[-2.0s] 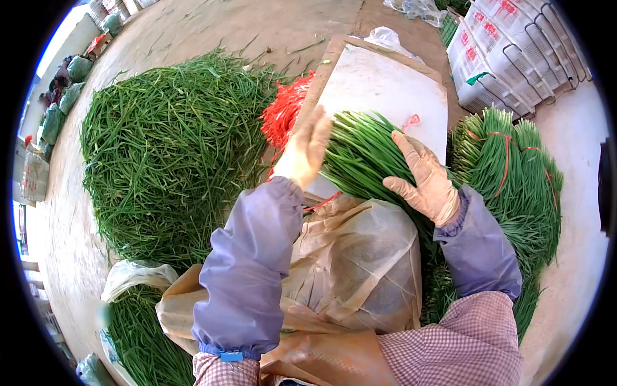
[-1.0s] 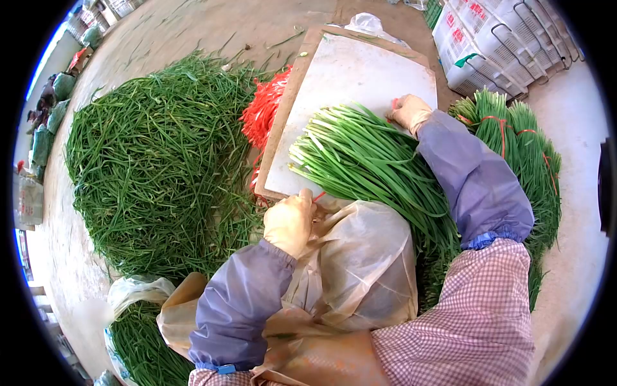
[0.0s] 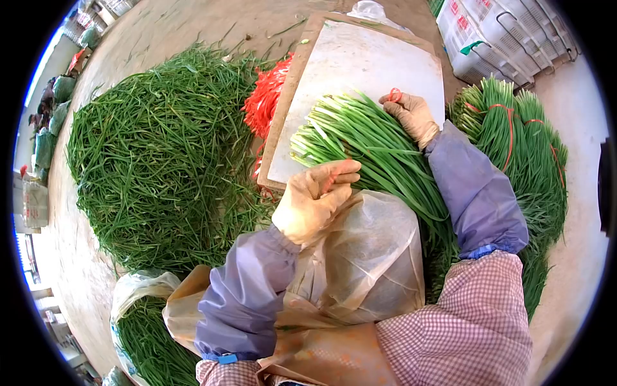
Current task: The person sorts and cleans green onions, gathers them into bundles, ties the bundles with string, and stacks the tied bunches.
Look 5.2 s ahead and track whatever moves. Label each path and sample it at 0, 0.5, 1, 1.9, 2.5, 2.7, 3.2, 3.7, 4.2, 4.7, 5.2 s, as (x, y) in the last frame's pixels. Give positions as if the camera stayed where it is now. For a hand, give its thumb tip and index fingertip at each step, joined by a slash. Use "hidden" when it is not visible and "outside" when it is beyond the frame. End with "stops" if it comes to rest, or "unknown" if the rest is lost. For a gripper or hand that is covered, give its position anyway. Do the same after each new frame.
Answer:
thick bundle of trimmed green onions: (366, 149) (366, 149) (378, 162) (382, 163) (378, 158) (389, 142) (397, 152) (402, 154) (404, 154) (409, 156) (410, 157)
red tying string: (333, 179) (341, 162) (382, 122) (385, 122) (375, 140) (372, 147) (370, 163) (368, 169) (374, 151) stops
left hand: (348, 191)/(353, 165) (345, 180)/(349, 172) (377, 139)/(372, 136) (377, 136)/(372, 133) (353, 159)/(362, 115) (356, 155)/(355, 111) (355, 177)/(372, 120) (361, 177)/(390, 121) (363, 178)/(394, 122) (361, 178)/(391, 121) (362, 176)/(388, 121)
right hand: (384, 105)/(381, 102) (384, 114)/(380, 116) (378, 126)/(372, 127) (383, 123)/(376, 123) (384, 110)/(385, 112) (392, 170)/(389, 183) (373, 191)/(369, 197) (410, 227)/(407, 217) (450, 203)/(454, 198) (483, 192)/(484, 183) (502, 193)/(501, 194)

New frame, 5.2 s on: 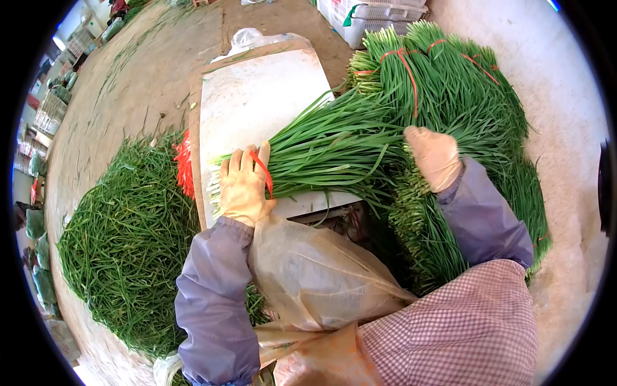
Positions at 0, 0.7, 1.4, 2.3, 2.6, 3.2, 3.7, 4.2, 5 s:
thick bundle of trimmed green onions: (307, 157) (297, 162) (298, 160) (292, 160) (288, 162) (280, 162) (283, 164) (275, 168) (232, 132)
red tying string: (265, 174) (266, 172) (265, 172) (270, 188) (268, 188) (240, 186) (268, 181) (278, 180) hidden
left hand: (270, 198)/(262, 144) (269, 203)/(261, 147) (270, 199)/(262, 145) (266, 192)/(262, 144) (272, 203)/(256, 145) (259, 186)/(239, 152) (263, 202)/(246, 148) (271, 210)/(250, 164) (264, 226)/(205, 166)
right hand: (414, 136)/(415, 137) (299, 128)/(315, 123) (341, 149)/(341, 148) (279, 205)/(279, 219) (289, 206)/(290, 212) (259, 209)/(264, 223) (280, 210)/(279, 214) (290, 197)/(283, 188) (276, 162)/(280, 161)

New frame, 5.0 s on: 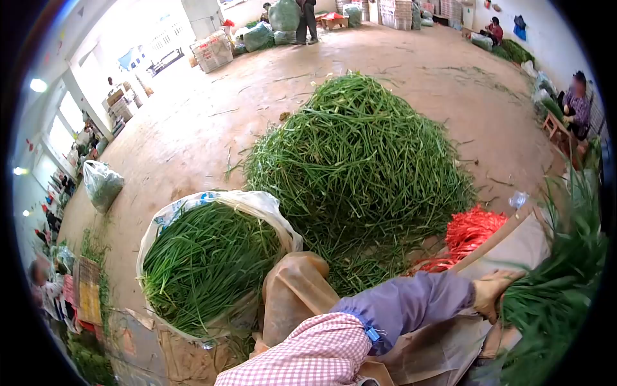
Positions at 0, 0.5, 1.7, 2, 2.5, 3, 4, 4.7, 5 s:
thick bundle of trimmed green onions: (545, 294) (511, 324) (517, 333) (541, 331) hidden hidden hidden hidden hidden
red tying string: hidden hidden (502, 307) (541, 311) hidden hidden hidden hidden hidden
red tying string: hidden hidden hidden hidden hidden hidden (462, 236) (472, 212) (529, 256)
left hand: (487, 328)/(521, 277) (502, 304)/(511, 295) (489, 304)/(523, 293) (517, 302)/(564, 298) (412, 325)/(440, 302) (363, 336)/(380, 312) (339, 338)/(354, 311) stops
right hand: (504, 310)/(502, 312) (493, 337)/(490, 341) (490, 326)/(527, 295) (521, 325)/(562, 303) unknown

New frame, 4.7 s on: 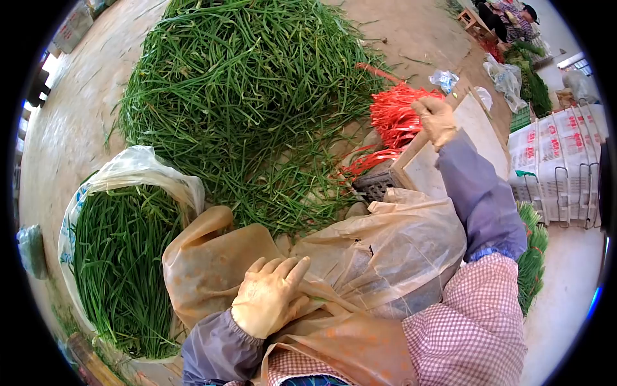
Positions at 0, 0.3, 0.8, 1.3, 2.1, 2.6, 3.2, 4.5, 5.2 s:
red tying string: (410, 91) (501, 144) hidden hidden hidden hidden hidden hidden hidden
handful of loose green onions: hidden hidden hidden (144, 339) (149, 342) (174, 320) (169, 331) (150, 359) (156, 269)
white plastic sack of green onions: (127, 259) (127, 259) (127, 259) (127, 259) (127, 275) (138, 256) stops
left hand: (310, 300)/(306, 261) (307, 304)/(307, 263) (222, 341)/(200, 315) (153, 372)/(154, 371) (170, 359)/(173, 355) (181, 342)/(176, 334) (201, 345)/(189, 340) (188, 363)/(187, 361) (215, 295)/(199, 301)
right hand: (414, 103)/(413, 103) (511, 122)/(501, 124) (371, 148)/(367, 115) (150, 333)/(136, 333) (157, 348)/(147, 349) (167, 336)/(150, 344) (167, 345)/(147, 357) (137, 353)/(129, 343) (88, 229)/(94, 240)

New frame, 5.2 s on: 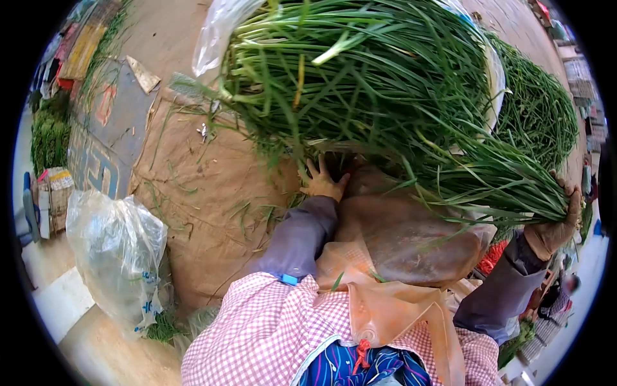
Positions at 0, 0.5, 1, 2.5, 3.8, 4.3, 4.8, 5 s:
handful of loose green onions: (496, 181) (514, 196) (541, 228) (490, 302) (503, 258) (485, 244) (469, 240) (476, 253)
left hand: (342, 177)/(319, 157) (411, 173)/(414, 155) (436, 200)/(433, 177) (495, 321)/(479, 302) (471, 292)/(474, 266) (459, 280)/(442, 260) (440, 281)/(428, 265) (444, 288)/(433, 269)
right hand: (575, 196)/(570, 195) (573, 226)/(568, 225) (579, 270)/(575, 268) (534, 281)/(536, 277) (525, 264)/(524, 241) (489, 270)/(489, 241) (532, 272)/(536, 260) (478, 271)/(504, 235)

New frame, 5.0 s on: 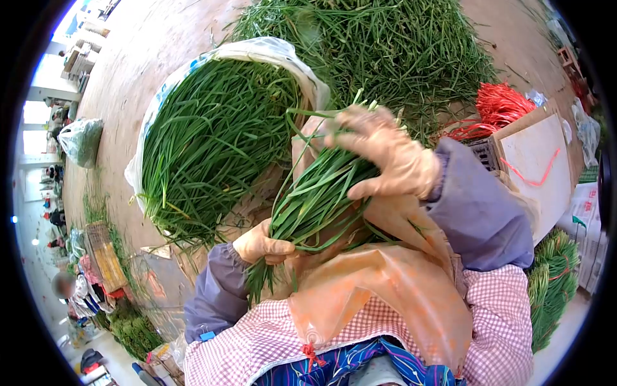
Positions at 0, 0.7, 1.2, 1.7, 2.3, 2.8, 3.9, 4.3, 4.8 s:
handful of loose green onions: (323, 188) (317, 193) (314, 195) (323, 189) (334, 182) (332, 187) (342, 189) (342, 192) (338, 183)
left hand: (292, 249)/(306, 233) (279, 239)/(304, 232) (277, 234)/(304, 234) (286, 241)/(309, 230) (288, 240)/(307, 231) (289, 247)/(301, 231) (293, 245)/(302, 230) (290, 245)/(302, 228) (286, 246)/(307, 225)
right hand: (352, 194)/(331, 143) (341, 181)/(335, 160) (331, 204)/(313, 176) (364, 116)/(360, 118) (453, 83)/(459, 57) (383, 124)/(372, 131) (388, 102)/(393, 100) (348, 108)/(350, 113) (437, 89)/(431, 92)

